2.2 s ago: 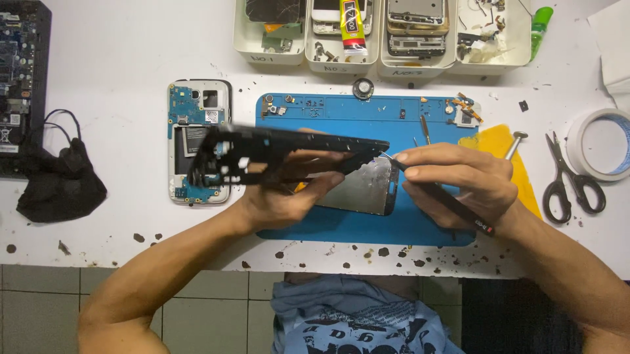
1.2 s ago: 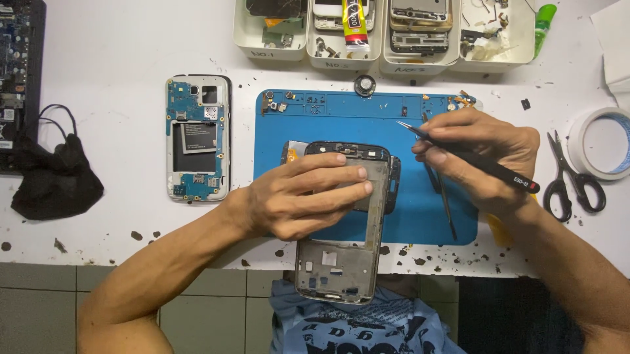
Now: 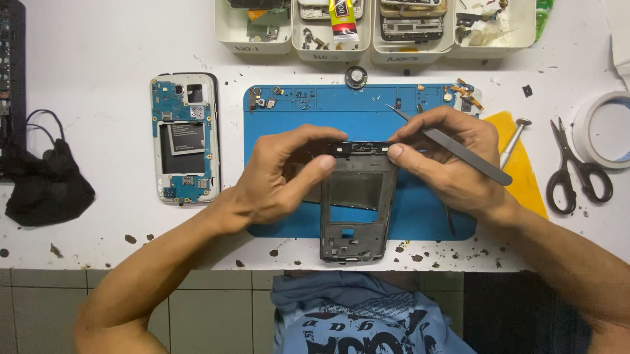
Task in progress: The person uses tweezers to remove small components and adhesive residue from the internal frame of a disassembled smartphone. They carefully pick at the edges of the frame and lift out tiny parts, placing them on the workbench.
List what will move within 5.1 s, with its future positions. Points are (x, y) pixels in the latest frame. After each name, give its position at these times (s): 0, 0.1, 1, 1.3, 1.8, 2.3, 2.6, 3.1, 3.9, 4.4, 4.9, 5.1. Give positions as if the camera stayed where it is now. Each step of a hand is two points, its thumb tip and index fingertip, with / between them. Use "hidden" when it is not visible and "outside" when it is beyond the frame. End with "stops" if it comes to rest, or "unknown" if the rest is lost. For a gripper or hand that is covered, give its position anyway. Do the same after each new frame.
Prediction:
gray phone midframe: (356, 202) (356, 202) (346, 205) stops
black tweezers: (451, 145) (446, 146) (493, 120) (485, 111) (447, 131) (444, 96) (393, 104) (389, 110) (379, 124) (362, 87) stops
left hand: (331, 162)/(345, 140) (334, 163)/(342, 142) (311, 126)/(313, 116) (278, 92)/(250, 128) (290, 106)/(285, 107) (323, 166)/(315, 140) (325, 167)/(323, 137) (323, 169)/(320, 143) stops
right hand: (391, 150)/(403, 134) (388, 150)/(397, 134) (466, 114)/(422, 117) (440, 110)/(417, 101) (401, 143)/(403, 126) (398, 115)/(405, 101) (353, 129)/(359, 117) (351, 131)/(361, 123) (340, 144)/(348, 129) (335, 116)/(343, 112) stops

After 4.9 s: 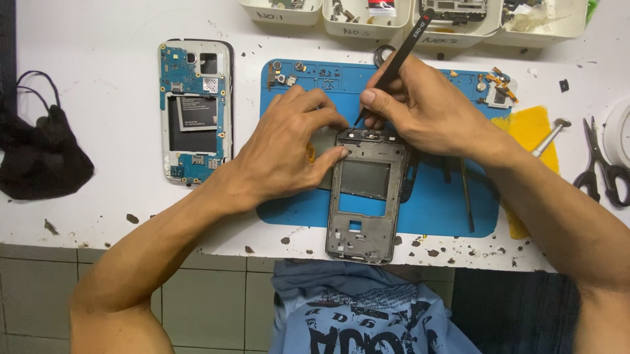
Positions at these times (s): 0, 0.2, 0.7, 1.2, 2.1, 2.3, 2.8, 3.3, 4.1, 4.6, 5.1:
black tweezers: (395, 67) (396, 67) (398, 68) (395, 67) (396, 66) (396, 66) (399, 63) (410, 57) (414, 77) stops
silver precision screwdriver: (538, 150) (538, 150) (538, 150) (538, 150) (538, 150) (538, 150) (538, 150) (546, 148) (515, 169) (476, 170) (476, 170)
yellow plastic sheet: (528, 162) (528, 162) (528, 162) (528, 162) (528, 162) (528, 162) (528, 162) (536, 171) (545, 188) stops
right hand: (363, 96)/(369, 94) (364, 98)/(370, 93) (365, 99)/(371, 93) (364, 97)/(369, 94) (366, 97)/(369, 94) (367, 96)/(371, 94) (370, 95)/(376, 93) (374, 86)/(372, 84) (384, 101)/(380, 88) stops

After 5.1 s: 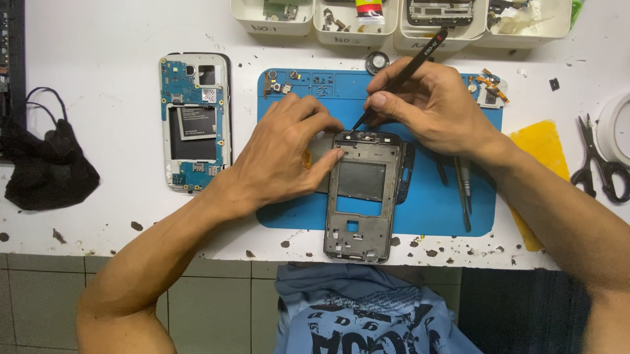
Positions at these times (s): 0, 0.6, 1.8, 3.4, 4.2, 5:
black tweezers: (400, 80) (405, 76) (530, 32) outside (523, 214) (400, 194)
yellow plastic sheet: (538, 182) (539, 182) (593, 206) (561, 169) stops
left hand: (342, 155)/(339, 131) (341, 155)/(339, 129) (341, 158)/(365, 136) (347, 152)/(361, 133) stops
right hand: (373, 102)/(370, 91) (379, 98)/(375, 87) (582, 22)/(542, 14) (628, 180)/outside (537, 272)/(525, 199) (390, 198)/(396, 171)

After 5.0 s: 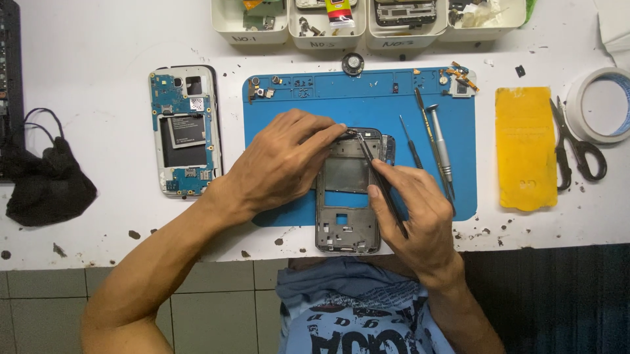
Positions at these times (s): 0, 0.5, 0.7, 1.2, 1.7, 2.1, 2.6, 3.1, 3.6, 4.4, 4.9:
left hand: (327, 147)/(343, 127) (327, 146)/(341, 128) (328, 147)/(341, 128) (325, 154)/(347, 129) (328, 153)/(338, 138) (329, 152)/(339, 136) (327, 148)/(336, 129) (327, 145)/(337, 125) (326, 148)/(335, 127) (323, 147)/(322, 130) (325, 149)/(324, 122)

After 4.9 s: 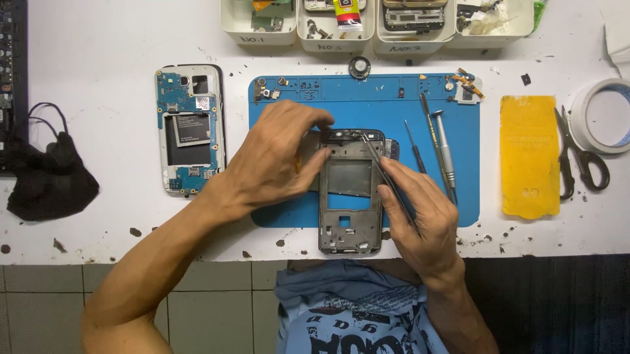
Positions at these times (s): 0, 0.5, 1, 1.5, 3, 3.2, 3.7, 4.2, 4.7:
gray phone midframe: (351, 192) (346, 194) (331, 191) (322, 191) stops
black tweezers: (392, 186) (391, 190) (387, 196) (440, 208) (408, 138) (399, 143) stops
left hand: (329, 151)/(329, 125) (326, 152)/(334, 125) (331, 145)/(343, 132) (331, 145)/(337, 132) (338, 144)/(324, 132) (341, 149)/(327, 133) stops
right hand: (381, 189)/(384, 164) (385, 200)/(388, 173) (378, 207)/(383, 178) (418, 218)/(433, 196) (374, 142)/(377, 129) (364, 146)/(364, 137) (364, 148)/(368, 139) (362, 147)/(365, 137) (366, 143)/(373, 135)

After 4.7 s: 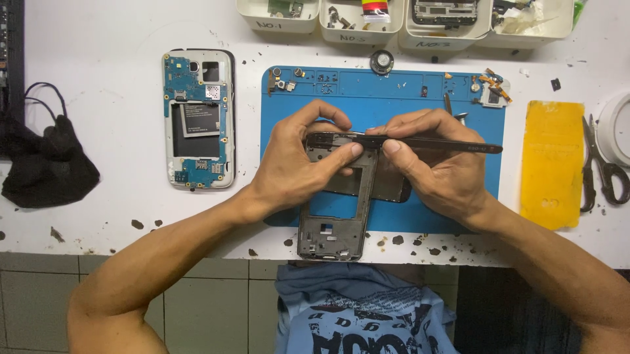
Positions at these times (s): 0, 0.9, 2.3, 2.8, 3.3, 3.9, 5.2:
black tweezers: (423, 143) (427, 141) (415, 161) (418, 158) (422, 143) (440, 128) (472, 118)
left hand: (361, 148)/(349, 131) (361, 148)/(348, 131) (360, 147)/(347, 132) (360, 147)/(347, 132) (361, 150)/(347, 132) (362, 149)/(353, 132) (342, 148)/(355, 139)
right hand: (388, 144)/(396, 136) (392, 144)/(399, 138) (375, 156)/(385, 146) (378, 153)/(387, 146) (384, 147)/(390, 138) (412, 133)/(415, 120) (428, 128)/(431, 112)

